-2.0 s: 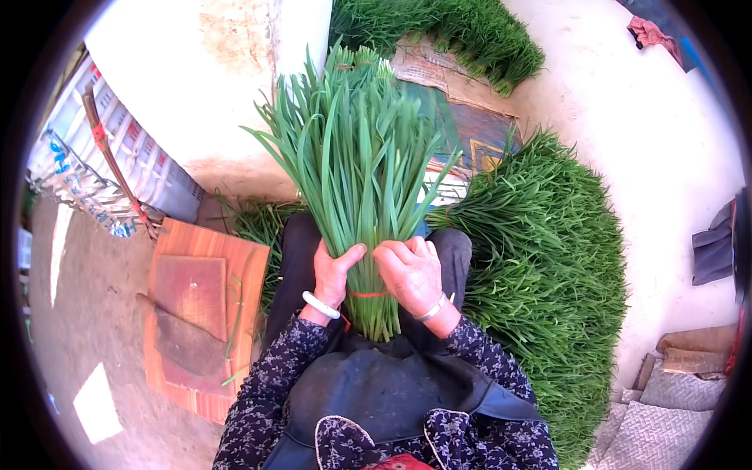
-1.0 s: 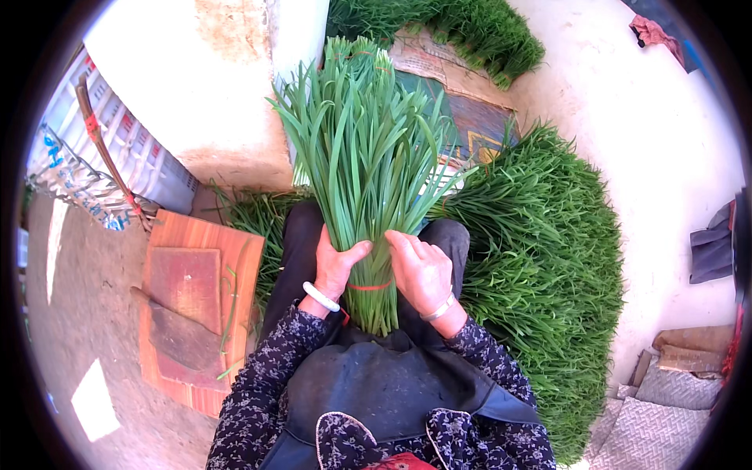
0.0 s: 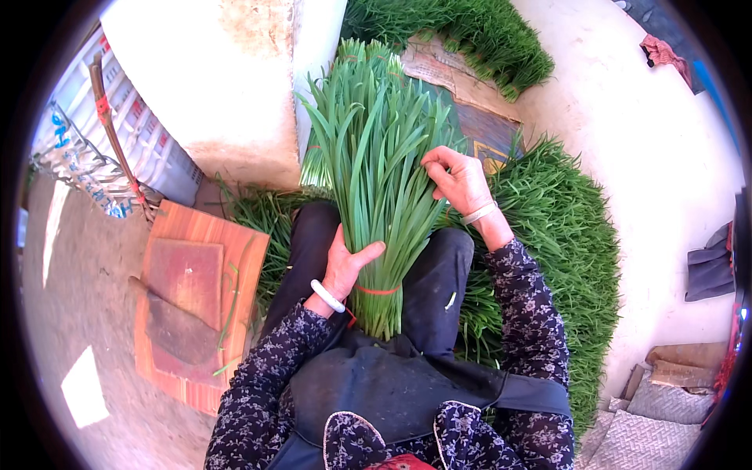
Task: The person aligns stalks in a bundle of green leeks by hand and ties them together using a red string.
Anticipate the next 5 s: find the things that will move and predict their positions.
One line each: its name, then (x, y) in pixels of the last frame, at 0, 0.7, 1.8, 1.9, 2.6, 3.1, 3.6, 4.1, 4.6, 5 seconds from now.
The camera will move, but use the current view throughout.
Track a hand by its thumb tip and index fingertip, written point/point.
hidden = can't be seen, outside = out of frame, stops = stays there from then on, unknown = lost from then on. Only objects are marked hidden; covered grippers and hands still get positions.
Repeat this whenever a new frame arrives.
bundle of green leeks tied with red string: (376, 200) (374, 204) (357, 184) (359, 188) (364, 208) (363, 184) (363, 177) (352, 206) (367, 208) (395, 198)
left hand: (380, 244)/(367, 219) (369, 237)/(367, 219) (320, 177)/(349, 173) (320, 183)/(350, 178) (332, 199)/(362, 195) (328, 174)/(355, 169) (321, 171)/(364, 169) (355, 221)/(365, 211) (348, 238)/(367, 223) (378, 231)/(371, 194)
right hand: (433, 164)/(427, 163) (368, 190)/(373, 183) (414, 272)/(427, 238) (413, 263)/(426, 229) (406, 253)/(400, 245) (360, 371)/(353, 354) (395, 269)/(399, 221) (375, 287)/(400, 232) (403, 254)/(404, 230) (400, 241)/(424, 222)

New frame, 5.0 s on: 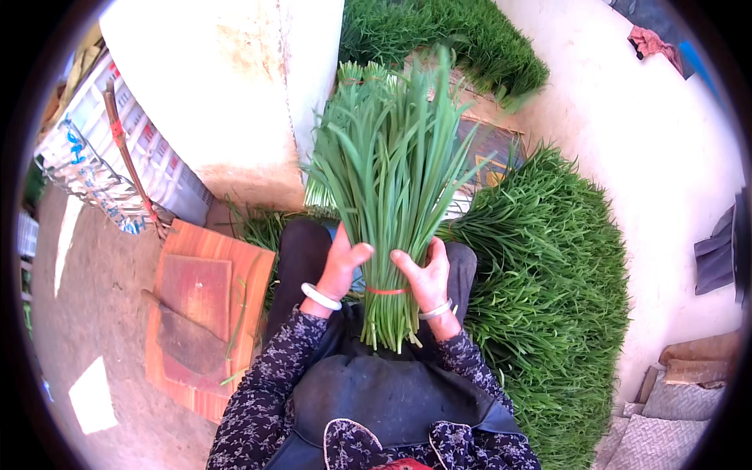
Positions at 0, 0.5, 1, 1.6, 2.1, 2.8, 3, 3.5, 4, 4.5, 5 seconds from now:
bundle of green leeks tied with red string: (388, 211) (388, 220) (394, 222) (405, 227) (409, 224) (409, 228) (407, 229) (409, 233) stops
left hand: (370, 243)/(365, 209) (375, 249)/(371, 227) (368, 251)/(370, 232) (390, 256)/(390, 235) (392, 258)/(395, 239) (389, 251)/(394, 237) (392, 251)/(397, 237) (397, 255)/(401, 242) (406, 258)/(409, 244) stops
right hand: (394, 252)/(418, 234) (405, 240)/(426, 223) (425, 254)/(431, 238) (408, 204)/(402, 191) (392, 260)/(398, 255) (446, 217)/(437, 203) (423, 215)/(415, 204) (427, 210)/(421, 199) (437, 215)/(442, 212) (417, 234)/(411, 225) (440, 190)/(443, 184)

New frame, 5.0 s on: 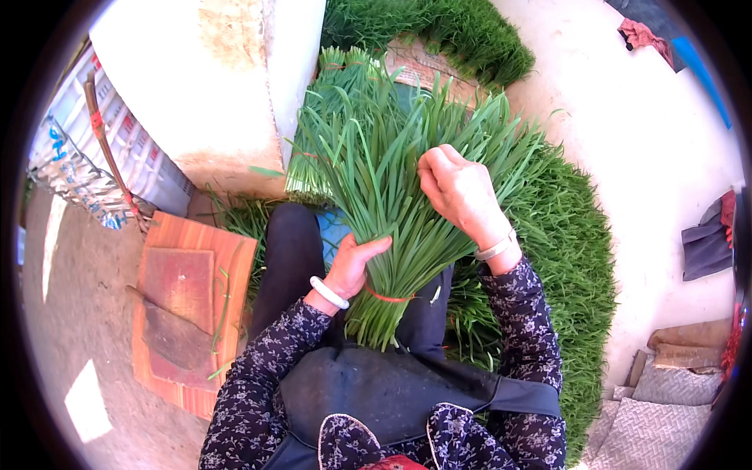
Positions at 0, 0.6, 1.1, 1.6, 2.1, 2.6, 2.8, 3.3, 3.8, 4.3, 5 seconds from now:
bundle of green leeks tied with red string: (397, 217) (394, 216) (391, 215) (395, 216) (391, 219) (393, 218) (389, 217) (383, 215) (384, 216) (379, 218) (387, 212)
single loose leek leaf: hidden hidden hidden hidden hidden hidden hidden hidden hidden (308, 278) (329, 329)
left hand: (387, 241)/(392, 222) (380, 236)/(384, 220) (368, 224)/(375, 212) (371, 228)/(378, 216) (368, 228)/(375, 215) (372, 230)/(377, 217) (373, 229)/(377, 216) (367, 226)/(370, 212) (365, 226)/(370, 213) (355, 223)/(360, 213) (365, 231)/(369, 216)
right hand: (424, 171)/(428, 164) (404, 215)/(403, 202) (389, 260)/(393, 256) (424, 222)/(426, 208) (426, 228)/(429, 219) (422, 228)/(427, 221) (413, 247)/(421, 241) (400, 320)/(393, 312) (387, 277)/(395, 272) (380, 301)/(384, 293) (363, 356)/(371, 350)

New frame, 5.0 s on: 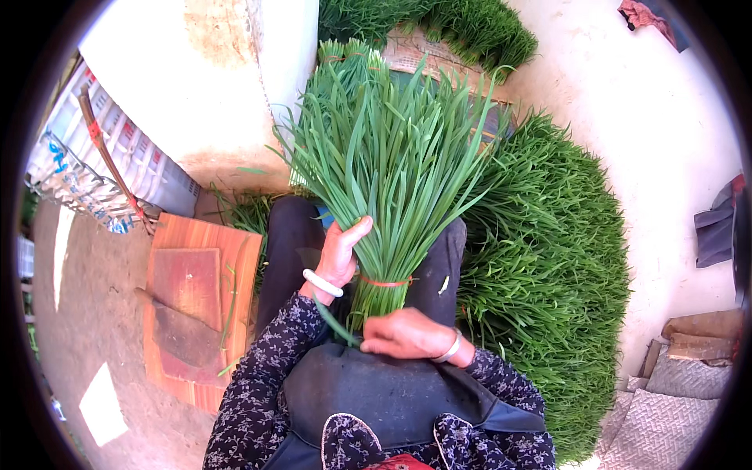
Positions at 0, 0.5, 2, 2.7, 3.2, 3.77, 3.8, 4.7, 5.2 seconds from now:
bundle of green leeks tied with red string: (388, 200) (402, 204) (377, 195) (398, 202) (393, 203) (371, 172) (373, 173) (354, 180) (344, 165)
single loose leek leaf: (333, 322) (309, 306) (298, 304) (306, 314) (301, 300) (284, 278) (280, 277) (283, 292) (286, 287)
left hand: (366, 220)/(370, 205) (380, 226)/(383, 209) (359, 213)/(362, 197) (389, 228)/(391, 214) (365, 208)/(370, 193) (324, 168)/(348, 157) (325, 166)/(349, 155) (360, 203)/(350, 187) (354, 182)/(331, 164)
right hand: (367, 349)/(376, 342) (465, 130)/(457, 122) (416, 171)/(406, 153) (373, 154)/(375, 151) (405, 195)/(383, 185) (404, 221)/(391, 210) (407, 220)/(395, 212) (375, 254)/(378, 235) (364, 283)/(371, 261)

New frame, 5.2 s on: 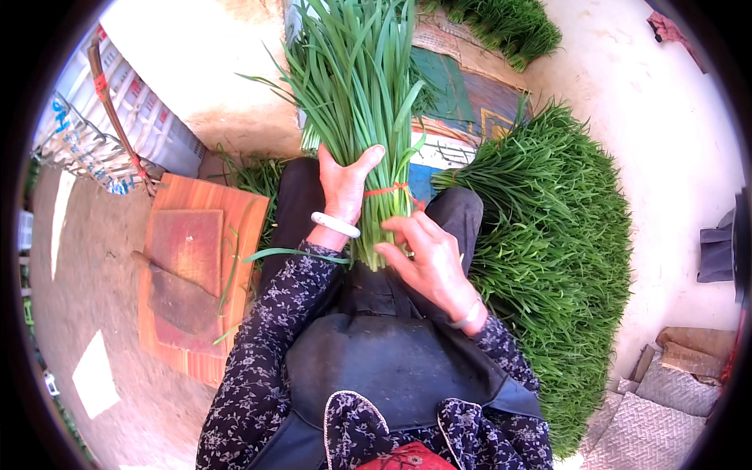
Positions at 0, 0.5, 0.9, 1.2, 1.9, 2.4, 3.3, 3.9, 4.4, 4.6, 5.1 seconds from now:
bundle of green leeks tied with red string: (369, 129) (375, 121) (376, 118) (372, 128) (372, 132) (370, 137) (371, 136) (371, 137) (369, 140) stops
single loose leek leaf: (296, 251) (295, 235) (292, 210) (295, 216) (302, 229) (306, 232) (313, 235) stops
left hand: (378, 147)/(354, 128) (380, 138)/(361, 119) (336, 114)/(366, 111) (327, 124)/(376, 123) (352, 133)/(370, 132) (358, 139)/(366, 133) (376, 142)/(358, 133) (372, 139)/(349, 132) (374, 143)/(351, 135) (373, 145)/(350, 137) (375, 146)/(357, 139)
right hand: (381, 253)/(390, 230) (364, 290)/(368, 285) (446, 232)/(446, 224) (414, 223)/(425, 181) (400, 248)/(414, 252) (409, 251)/(422, 250) (402, 243)/(409, 241) (421, 288)/(426, 283) (408, 295)/(414, 294) (397, 293)/(402, 288) (404, 249)/(404, 242)

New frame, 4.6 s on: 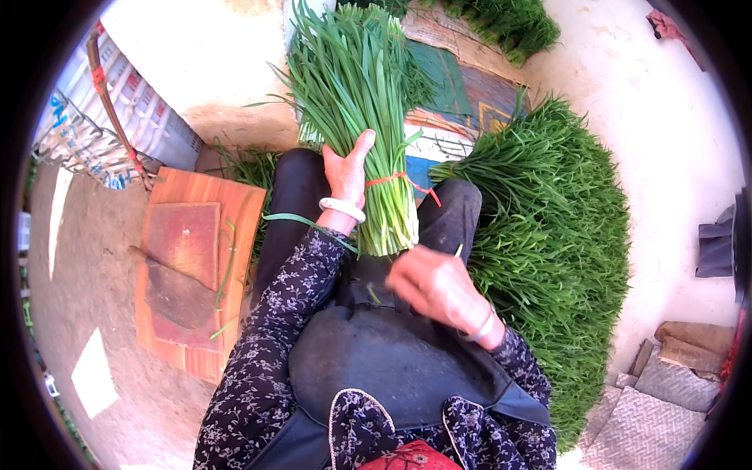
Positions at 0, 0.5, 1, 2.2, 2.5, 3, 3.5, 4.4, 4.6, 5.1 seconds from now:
bundle of green leeks tied with red string: (367, 129) (369, 135) (376, 110) (381, 109) (428, 114) (380, 134) (370, 125) (379, 123) (374, 124) (367, 125)
single loose leek leaf: (310, 223) (313, 222) (308, 190) (310, 194) (339, 230) (461, 240) hidden hidden hidden hidden
left hand: (371, 134)/(347, 127) (372, 135)/(355, 129) (371, 98)/(361, 93) (387, 100)/(364, 90) (414, 113)/(387, 93) (358, 138)/(389, 141) (372, 139)/(381, 136) (376, 144)/(382, 136) (380, 144)/(380, 132) (358, 135)/(369, 134)
right hand: (396, 282)/(400, 277) (402, 238)/(403, 231) (420, 306)/(432, 302) (427, 241)/(448, 207) (427, 189)/(457, 150) (423, 190)/(430, 159) (411, 255)/(412, 254) (418, 223)/(417, 214) (402, 224)/(407, 218) (404, 249)/(400, 250)

